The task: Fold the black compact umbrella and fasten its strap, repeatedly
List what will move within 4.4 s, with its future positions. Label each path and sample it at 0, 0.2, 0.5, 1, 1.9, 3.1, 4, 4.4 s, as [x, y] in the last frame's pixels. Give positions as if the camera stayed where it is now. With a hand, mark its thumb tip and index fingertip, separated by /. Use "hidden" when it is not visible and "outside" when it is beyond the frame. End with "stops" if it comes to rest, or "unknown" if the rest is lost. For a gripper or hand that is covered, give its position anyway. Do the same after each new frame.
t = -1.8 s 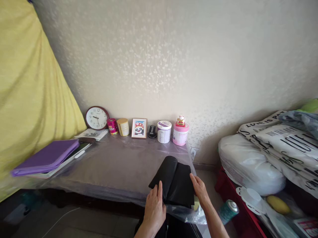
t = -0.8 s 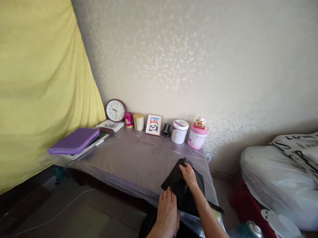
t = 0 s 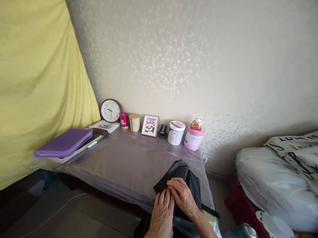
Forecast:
left hand: [167, 213]/[174, 192] [167, 214]/[174, 191] [167, 212]/[174, 191] [167, 217]/[172, 191] [165, 210]/[168, 187] [167, 215]/[170, 193] [170, 208]/[175, 200] [172, 211]/[175, 190]
right hand: [172, 186]/[166, 184] [175, 179]/[170, 176] [176, 164]/[172, 165] [192, 164]/[190, 164] [200, 179]/[198, 187] [182, 163]/[181, 163] [174, 168]/[171, 168] [171, 176]/[167, 176]

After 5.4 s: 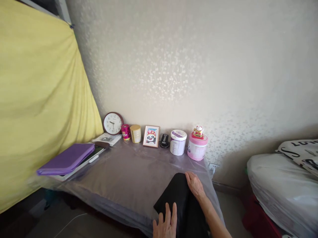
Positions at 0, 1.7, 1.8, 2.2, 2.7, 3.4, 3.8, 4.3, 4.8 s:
black compact umbrella: [180, 200] [184, 202] [184, 203] [188, 207] [187, 207] [181, 209] [181, 203] stops
left hand: [165, 223]/[175, 204] [168, 236]/[166, 198] [168, 237]/[166, 200] outside/[169, 203] outside/[169, 203] outside/[166, 212] outside/[177, 207] [172, 237]/[176, 209] outside/[176, 208]
right hand: [186, 174]/[183, 175] [187, 216]/[182, 212] [191, 217]/[186, 211] [209, 198]/[204, 198] [194, 191]/[192, 191] [170, 185]/[171, 183] [167, 190]/[163, 191] [172, 187]/[167, 189] [177, 171]/[174, 172]

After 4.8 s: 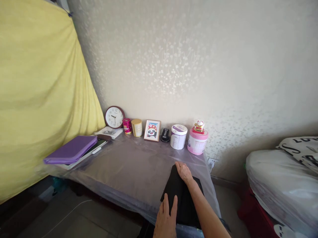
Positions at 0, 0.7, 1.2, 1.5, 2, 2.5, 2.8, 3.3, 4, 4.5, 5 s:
black compact umbrella: [179, 193] [182, 195] [183, 196] [181, 194] [179, 196] [179, 193] [178, 187] [178, 193] [182, 194] stops
left hand: [167, 234]/[175, 197] [168, 230]/[174, 196] [167, 231]/[172, 195] [168, 232]/[170, 196] [171, 227]/[170, 201] [176, 227]/[177, 199] [172, 227]/[174, 199] [165, 231]/[172, 197] [165, 224]/[168, 193] stops
right hand: [177, 163]/[174, 165] [202, 192]/[201, 193] [196, 186]/[194, 186] [184, 175]/[182, 172] [171, 174]/[172, 171] [166, 181]/[163, 183] [170, 194]/[164, 193] [173, 168]/[170, 170] [201, 181]/[198, 188] [200, 184]/[200, 181] [199, 179]/[197, 183]

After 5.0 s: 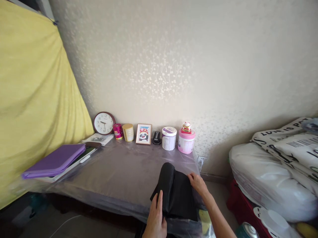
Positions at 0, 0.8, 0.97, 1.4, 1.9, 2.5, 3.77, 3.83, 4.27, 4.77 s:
black compact umbrella: [173, 190] [171, 189] [171, 189] [168, 193] [169, 188] [167, 190] [178, 184] [177, 186] [171, 188] [175, 191]
left hand: [160, 222]/[160, 192] [160, 225]/[161, 193] [161, 226]/[161, 193] [161, 226]/[161, 200] [168, 220]/[168, 195] [156, 216]/[162, 193] [164, 212]/[156, 182] [163, 213]/[156, 183] [164, 214]/[154, 187] [162, 222]/[159, 192]
right hand: [188, 175]/[187, 179] [181, 172]/[179, 175] [173, 168]/[172, 170] [161, 172]/[162, 169] [159, 177]/[156, 178] [163, 174]/[159, 175] unknown

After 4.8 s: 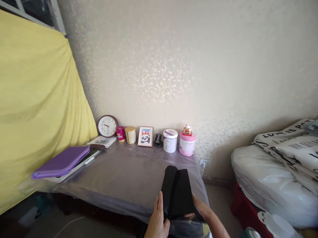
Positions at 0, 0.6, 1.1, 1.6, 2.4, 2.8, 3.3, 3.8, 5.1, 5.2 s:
black compact umbrella: [176, 192] [177, 193] [174, 192] [173, 195] [173, 186] [172, 195] [175, 193] stops
left hand: [164, 223]/[160, 193] [164, 223]/[161, 194] [166, 225]/[161, 195] [165, 222]/[160, 199] [163, 217]/[168, 199] [162, 225]/[167, 196] [162, 229]/[166, 195] [161, 228]/[167, 194] [161, 230]/[165, 194] [161, 229]/[164, 194]
right hand: [186, 208]/[182, 194] [188, 184]/[190, 190] [174, 174]/[173, 175] [164, 176]/[164, 177] [162, 188]/[158, 191] [164, 172]/[161, 177] [185, 169]/[183, 168] [189, 186]/[189, 186] [187, 186]/[187, 189] [187, 186]/[187, 189]

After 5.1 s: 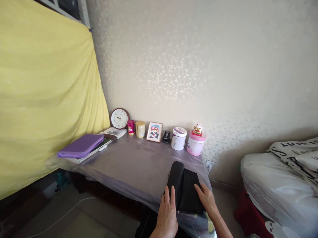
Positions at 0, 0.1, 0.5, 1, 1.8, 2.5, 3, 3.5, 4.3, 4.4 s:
black compact umbrella: [182, 186] [182, 187] [180, 185] [179, 188] [176, 186] [176, 188] [176, 187] [178, 185] [174, 186] [174, 185]
left hand: [167, 219]/[172, 188] [168, 218]/[172, 187] [169, 221]/[171, 188] [170, 218]/[170, 194] [166, 210]/[168, 191] [165, 210]/[164, 191] stops
right hand: [195, 184]/[194, 186] [195, 184]/[194, 186] [185, 173]/[183, 172] [170, 171]/[172, 168] [165, 177]/[162, 177] [169, 173]/[166, 175] [182, 164]/[180, 163] [194, 178]/[192, 178] [176, 170]/[178, 166] [174, 170]/[175, 165]

